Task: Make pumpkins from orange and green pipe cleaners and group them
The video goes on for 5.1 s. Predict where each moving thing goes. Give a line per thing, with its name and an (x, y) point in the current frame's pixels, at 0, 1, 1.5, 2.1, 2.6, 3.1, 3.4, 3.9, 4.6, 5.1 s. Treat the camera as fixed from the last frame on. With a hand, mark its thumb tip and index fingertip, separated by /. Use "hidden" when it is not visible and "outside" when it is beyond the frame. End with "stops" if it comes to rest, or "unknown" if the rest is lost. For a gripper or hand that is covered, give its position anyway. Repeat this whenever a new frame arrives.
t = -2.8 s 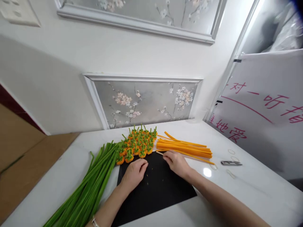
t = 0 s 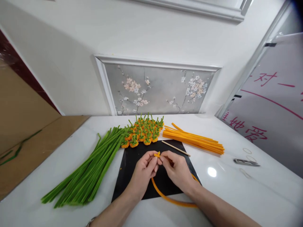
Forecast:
orange pipe cleaner: (163, 196) (158, 194) (144, 173) (162, 157) (162, 156) (162, 156) (162, 157) (162, 160) (164, 159) (165, 161)
left hand: (160, 157)/(160, 155) (158, 151)/(158, 157) (161, 152)/(159, 155) (163, 156)/(163, 161) (163, 156)/(162, 159) (165, 158)/(164, 159) (163, 155)/(161, 163) (163, 156)/(164, 164) (160, 159)/(160, 166) (161, 161)/(164, 163)
right hand: (162, 157)/(159, 161) (162, 153)/(156, 155) (166, 151)/(157, 152) (168, 156)/(156, 152) (168, 153)/(163, 157) (168, 153)/(165, 157) (169, 153)/(163, 155) (169, 154)/(163, 158) (167, 157)/(163, 157) (166, 161)/(172, 166)

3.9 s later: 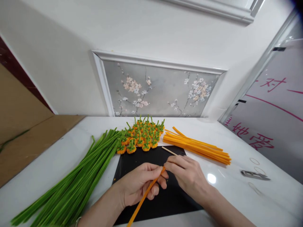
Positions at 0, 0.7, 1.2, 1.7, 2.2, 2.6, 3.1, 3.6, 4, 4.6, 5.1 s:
orange pipe cleaner: (162, 170) (166, 168) (167, 171) (164, 170) (165, 170) (168, 172) (167, 173) (175, 160) (207, 175) (217, 178) (226, 180)
left hand: (165, 168)/(166, 177) (160, 169)/(160, 177) (162, 172)/(165, 174) (159, 168)/(158, 177) (167, 164)/(166, 178) (165, 171)/(166, 179) (162, 171)/(162, 178) (157, 164)/(158, 165) (165, 182)/(166, 181) (163, 172)/(162, 180) (156, 161)/(156, 159)
right hand: (172, 165)/(165, 169) (168, 167)/(164, 167) (168, 173)/(175, 179) (169, 168)/(170, 178) (173, 170)/(174, 179) (174, 173)/(176, 178) (169, 172)/(172, 182) (190, 159)/(191, 166) (163, 183)/(158, 173) (167, 170)/(161, 169) (178, 157)/(179, 159)

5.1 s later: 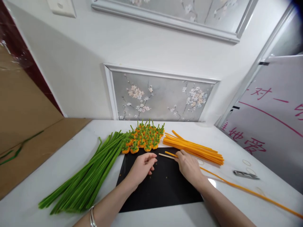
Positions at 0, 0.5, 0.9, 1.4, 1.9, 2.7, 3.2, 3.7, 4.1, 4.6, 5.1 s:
thin wooden stick: (170, 157) (165, 172) (178, 183) (179, 174) (171, 159) (171, 162) (175, 174) (182, 171) (169, 159) (177, 175) (181, 170)
orange pipe cleaner: (219, 178) (216, 174) (220, 175) (223, 174) (221, 181) (218, 182) (220, 172) (218, 175) (207, 174) (214, 167) (214, 172)
left hand: (157, 159)/(157, 158) (162, 173)/(161, 179) (169, 167)/(164, 185) (170, 176)/(166, 179) (165, 164)/(166, 166) (161, 166)/(164, 171) (165, 176)/(169, 171) (167, 172)/(171, 170) (159, 163)/(162, 162) (166, 174)/(168, 174) (166, 172)/(174, 167)
right hand: (177, 157)/(178, 160) (170, 169)/(170, 169) (173, 169)/(167, 174) (170, 170)/(168, 175) (168, 175)/(165, 176) (175, 174)/(172, 178) (172, 165)/(171, 164) (174, 173)/(175, 180) (170, 184)/(176, 186) (177, 162)/(175, 163) (174, 170)/(177, 176)

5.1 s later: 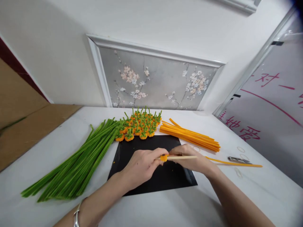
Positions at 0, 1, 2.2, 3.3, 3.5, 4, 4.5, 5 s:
thin wooden stick: (175, 158) (173, 164) (166, 150) (167, 150) (167, 151) (172, 159) (175, 157) (167, 146)
orange pipe cleaner: (209, 159) (169, 157) (165, 157) (163, 160) (164, 159) (168, 158) (167, 158) (164, 150)
left hand: (160, 159)/(168, 155) (159, 163)/(163, 167) (155, 155)/(162, 152) (154, 155)/(163, 146) (153, 155)/(163, 150) (157, 160)/(167, 158) (160, 160)/(170, 152) (157, 153)/(163, 147)
right hand: (168, 157)/(171, 163) (172, 150)/(169, 151) (173, 156)/(173, 161) (168, 170)/(175, 175) (172, 167)/(179, 174) (173, 149)/(171, 152) (170, 157)/(175, 166) (170, 142)/(169, 154)

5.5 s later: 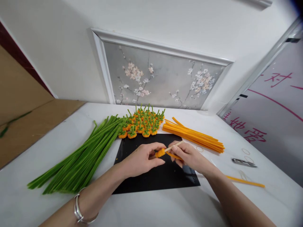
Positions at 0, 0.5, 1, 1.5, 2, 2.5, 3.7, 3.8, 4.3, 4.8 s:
thin wooden stick: (169, 149) (163, 140) (171, 158) (176, 160) (167, 148) (172, 159) (167, 147) (167, 148) (175, 165) (173, 153)
orange pipe cleaner: (163, 152) (161, 150) (168, 155) (167, 158) (164, 153) (168, 158) (164, 154) (165, 154) (171, 161) (167, 154)
left hand: (164, 161)/(168, 152) (156, 146)/(159, 147) (162, 158)/(166, 158) (166, 160)/(171, 155) (160, 151)/(163, 150) (163, 159)/(168, 157) (159, 151)/(165, 148) (158, 152)/(164, 149) (164, 162)/(169, 166) (162, 157)/(171, 149)
right hand: (171, 146)/(170, 159) (169, 159)/(171, 166) (173, 148)/(171, 151) (171, 155)/(178, 164) (172, 160)/(176, 168) (174, 151)/(173, 155) (172, 163)/(177, 172) (174, 161)/(177, 170) (174, 150)/(172, 153) (176, 153)/(177, 161)

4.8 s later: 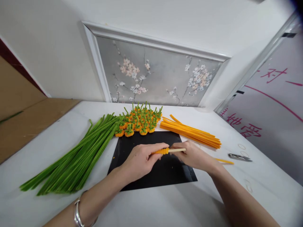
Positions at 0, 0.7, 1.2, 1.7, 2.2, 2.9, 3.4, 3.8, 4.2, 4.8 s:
thin wooden stick: (170, 151) (166, 146) (160, 140) (164, 153) (173, 161) (168, 145) (164, 146) (171, 156) (170, 154) (166, 145)
orange pipe cleaner: (164, 151) (160, 148) (160, 148) (165, 153) (169, 160) (165, 149) (162, 150) (167, 155) (165, 153) (161, 146)
left hand: (159, 155)/(168, 146) (160, 151)/(166, 146) (156, 145)/(160, 145) (160, 155)/(164, 155) (165, 161)/(166, 162) (162, 149)/(168, 149) (159, 148)/(163, 147) (163, 157)/(167, 158) (163, 155)/(166, 153) (160, 148)/(166, 147)
right hand: (173, 150)/(175, 158) (169, 145)/(170, 151) (167, 155)/(170, 162) (170, 150)/(166, 151) (171, 151)/(173, 156) (167, 155)/(171, 164) (170, 154)/(172, 160) (170, 145)/(170, 148) (169, 147)/(171, 153) (166, 152)/(167, 151)

